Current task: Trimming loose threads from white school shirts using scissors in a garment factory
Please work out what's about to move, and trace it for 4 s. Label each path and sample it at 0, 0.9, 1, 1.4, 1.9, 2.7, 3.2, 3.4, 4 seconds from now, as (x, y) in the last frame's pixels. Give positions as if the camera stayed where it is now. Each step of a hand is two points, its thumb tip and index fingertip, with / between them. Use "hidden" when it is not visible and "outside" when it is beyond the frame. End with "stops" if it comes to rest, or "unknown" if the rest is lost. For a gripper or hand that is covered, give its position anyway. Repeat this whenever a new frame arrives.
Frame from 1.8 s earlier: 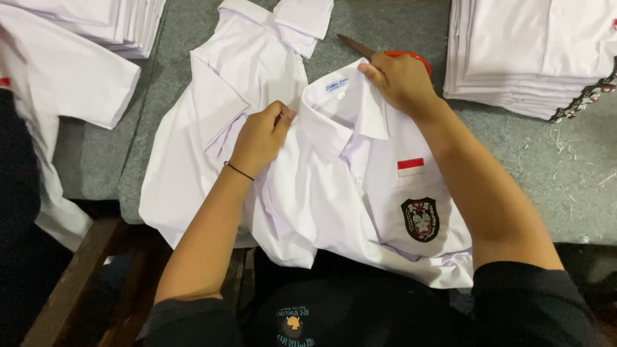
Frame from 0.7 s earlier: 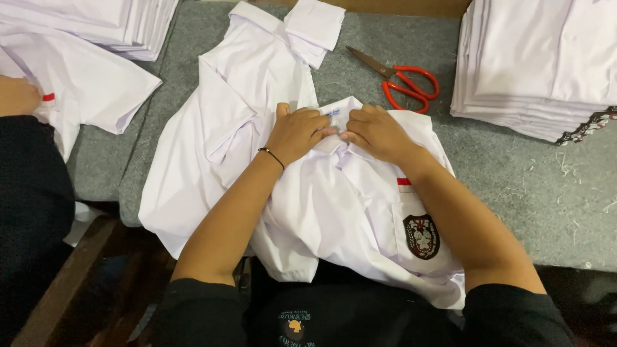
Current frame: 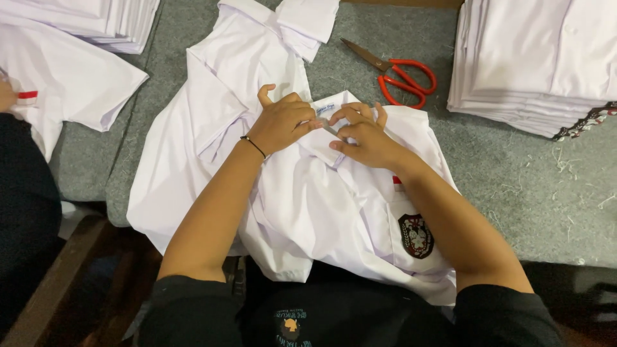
left hand: (322, 122)/(310, 126) (302, 111)/(304, 106) (303, 114)/(304, 106) (312, 118)/(318, 96) (354, 166)/(350, 129) (338, 150)/(340, 136) (337, 148)/(345, 138) (335, 152)/(343, 147) (337, 151)/(343, 150)
right hand: (331, 146)/(345, 149) (330, 141)/(342, 146) (330, 142)/(341, 146) (352, 118)/(344, 113) (349, 137)/(338, 105) (342, 136)/(338, 102) (341, 133)/(338, 101) (338, 128)/(340, 95) (316, 120)/(298, 113)

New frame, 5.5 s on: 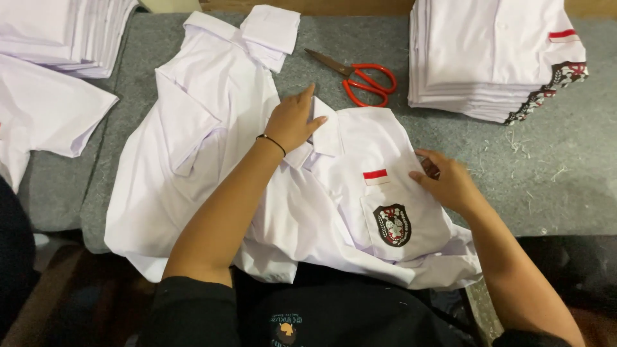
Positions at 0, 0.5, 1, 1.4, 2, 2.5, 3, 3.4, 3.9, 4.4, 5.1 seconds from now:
white school shirt with badge: (347, 202) (335, 178) (288, 160) (286, 162) (310, 217) (315, 213) (332, 165) (329, 168) (330, 174) (331, 176) (331, 183)
left hand: (324, 120)/(311, 88) (285, 60)/(260, 63) (231, 150)/(204, 111) (216, 217)/(227, 192) (233, 298)/(241, 267) (248, 98)/(217, 75) (168, 55)/(167, 60) (198, 215)/(236, 194) (224, 260)/(234, 240) (218, 254)/(228, 246) (214, 258)/(238, 249)
right hand: (415, 178)/(417, 153) (434, 112)/(437, 116) (389, 206)/(388, 157) (411, 206)/(440, 162) (489, 256)/(480, 259) (433, 183)/(436, 188) (539, 128)/(541, 136) (473, 248)/(482, 194) (528, 223)/(525, 215) (513, 232)/(512, 223) (518, 222)/(514, 216)

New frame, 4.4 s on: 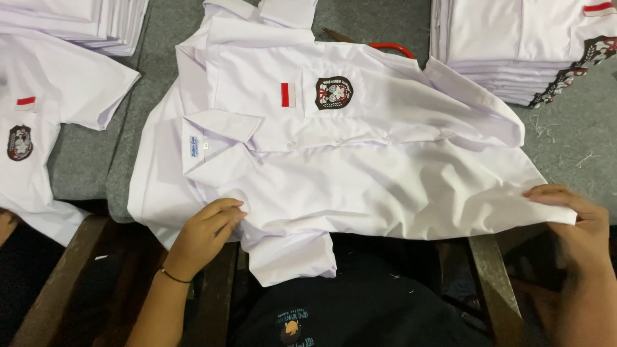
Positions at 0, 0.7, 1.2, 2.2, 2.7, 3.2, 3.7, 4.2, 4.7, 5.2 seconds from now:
white school shirt with badge: (347, 149) (347, 157) (344, 162) (347, 215) (331, 175) (349, 168) (357, 165) (361, 175) (365, 185) (369, 182)
left hand: (235, 221)/(244, 214) (231, 226)/(254, 217) (250, 233)/(269, 231) (163, 134)/(165, 163) (233, 142)/(205, 105) (194, 179)/(175, 160) (224, 235)/(225, 215) (226, 217)/(229, 185) (206, 223)/(204, 219) (262, 100)/(273, 74)
right hand: (535, 211)/(534, 202) (540, 201)/(537, 194) (411, 264)/(396, 221) (469, 145)/(482, 157) (409, 236)/(397, 168) (539, 128)/(541, 115) (533, 160)/(508, 186) (522, 169)/(526, 145) (510, 181)/(511, 193) (539, 113)/(542, 106)

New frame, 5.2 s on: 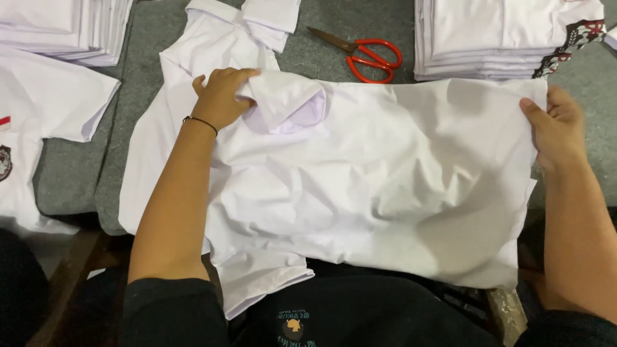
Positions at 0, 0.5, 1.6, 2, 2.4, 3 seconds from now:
white school shirt with badge: (362, 178) (363, 167) (354, 159) (352, 155) (371, 143) (368, 148)
left hand: (249, 103)/(259, 76) (244, 114)/(233, 100) (350, 123)/(325, 95) (502, 278)/(522, 253) (404, 183)/(406, 181) (343, 104)/(345, 85)
right hand: (524, 100)/(527, 93) (468, 104)/(471, 86) (376, 140)/(376, 113) (474, 130)/(475, 105) (492, 136)/(491, 112) (512, 119)/(521, 101)

